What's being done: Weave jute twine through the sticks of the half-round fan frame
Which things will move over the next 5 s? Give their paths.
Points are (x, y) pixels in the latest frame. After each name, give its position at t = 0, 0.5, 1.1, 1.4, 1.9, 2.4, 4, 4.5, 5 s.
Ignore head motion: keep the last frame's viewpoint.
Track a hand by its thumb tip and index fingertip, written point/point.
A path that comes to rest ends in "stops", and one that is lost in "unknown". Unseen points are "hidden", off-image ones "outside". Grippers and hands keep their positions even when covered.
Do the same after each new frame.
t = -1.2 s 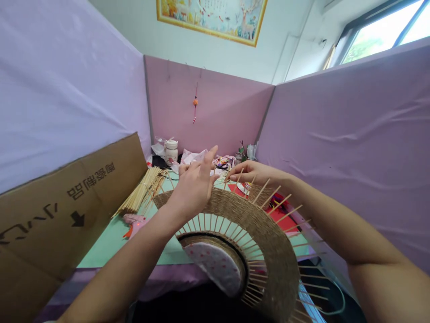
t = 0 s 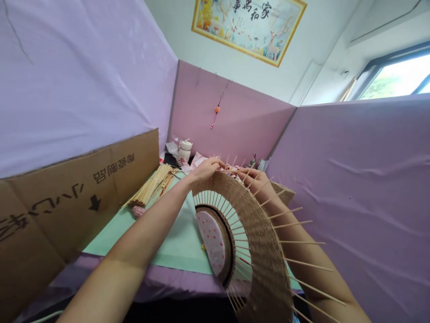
jute twine strand: (235, 171) (235, 158) (241, 183) (243, 184) (250, 181) (248, 160) hidden (310, 195) (290, 155)
left hand: (218, 164)/(225, 169) (227, 168)/(224, 172) (222, 167)/(221, 171) (221, 170)/(221, 160) (229, 172)/(227, 171) (231, 175)/(229, 172) (233, 179)/(231, 173) (230, 177)/(229, 172) (230, 177)/(228, 172)
right hand: (237, 173)/(234, 174) (234, 153)/(238, 159) (241, 183)/(242, 187) (240, 187)/(241, 192) (251, 180)/(250, 184) (249, 156)/(252, 162) unknown

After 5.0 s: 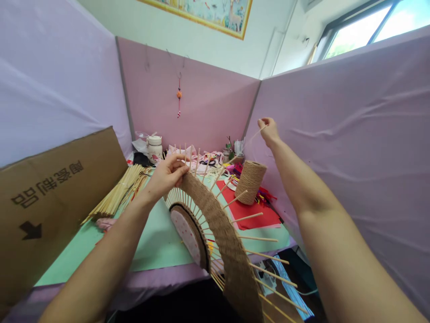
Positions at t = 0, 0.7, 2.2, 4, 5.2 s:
jute twine strand: (257, 133) (294, 233) hidden (281, 161) (271, 223)
right hand: (257, 120)/(259, 118) (322, 216)/(298, 200) unknown

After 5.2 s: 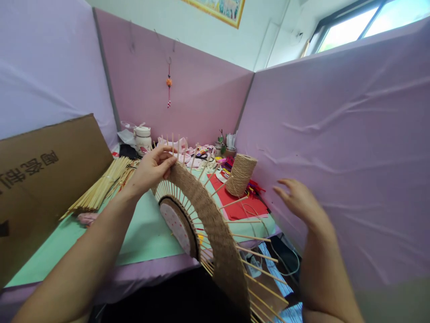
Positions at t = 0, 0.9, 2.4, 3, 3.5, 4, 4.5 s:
jute twine strand: (259, 214) hidden (257, 168) (243, 109) (283, 133) (281, 199) (249, 202)

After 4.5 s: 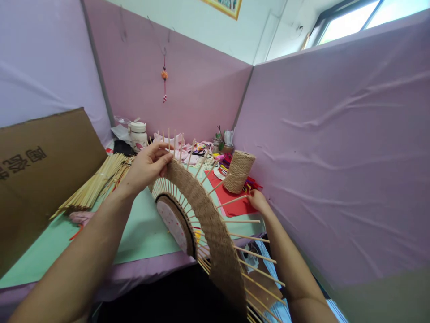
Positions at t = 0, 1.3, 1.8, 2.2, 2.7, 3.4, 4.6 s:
half-round woven fan frame: (198, 217) (196, 219) (195, 218) (193, 219) (192, 217) (195, 217) (189, 181)
jute twine strand: (246, 199) hidden (190, 166) (194, 169) (190, 169) (185, 133) hidden
left hand: (174, 156)/(173, 152) (177, 156)/(177, 152) (176, 155)/(176, 152) (173, 153)/(176, 153) (170, 156)/(175, 147) (182, 158)/(184, 162) (166, 142)/(165, 133)

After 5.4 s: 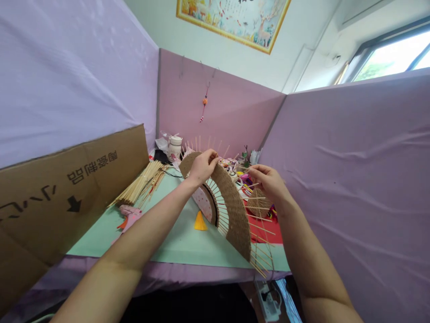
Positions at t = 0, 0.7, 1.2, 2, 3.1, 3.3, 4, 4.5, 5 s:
jute twine strand: (247, 172) (243, 176) (238, 186) (254, 167) (239, 208) (234, 185) (256, 182) (257, 186) (240, 198)
left hand: (218, 158)/(218, 158) (218, 158)/(219, 158) (223, 164)/(221, 162) (227, 166)/(221, 163) (230, 171)/(234, 160) (223, 167)/(228, 161) (226, 173)/(227, 161) (228, 174)/(229, 162) (227, 174)/(226, 159)
right hand: (247, 168)/(248, 172) (243, 176)/(244, 179) (231, 189)/(232, 190) (258, 167)/(255, 167) (229, 189)/(224, 185) (234, 185)/(231, 185) (257, 180)/(256, 185) (259, 186)/(260, 189) (233, 198)/(233, 198)

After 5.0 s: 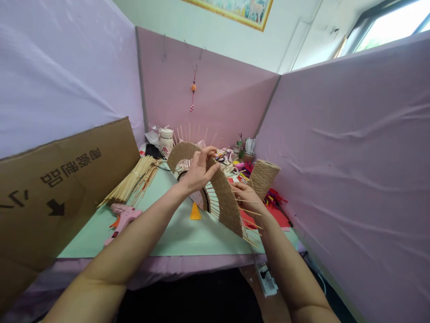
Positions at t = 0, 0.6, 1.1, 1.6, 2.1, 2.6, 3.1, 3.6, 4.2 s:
half-round woven fan frame: (207, 182) (203, 180) (203, 179) (201, 177) (201, 176) (200, 174) (199, 171) stops
jute twine strand: (234, 188) (236, 190) (263, 191) (246, 195) (240, 195) (243, 201) (246, 196) (250, 197) (233, 199)
left hand: (218, 165)/(217, 149) (225, 169)/(218, 163) (226, 169)/(219, 162) (227, 169)/(220, 161) (235, 193)/(240, 178) (230, 180)/(228, 174) (230, 173)/(224, 166) (232, 174)/(227, 168) (232, 173)/(229, 169)
right hand: (226, 189)/(227, 189) (235, 190)/(236, 194) (267, 191)/(266, 196) (244, 197)/(245, 201) (233, 199)/(228, 197) (243, 201)/(239, 203) (250, 203)/(244, 199) (253, 200)/(249, 202) (228, 199)/(228, 204)

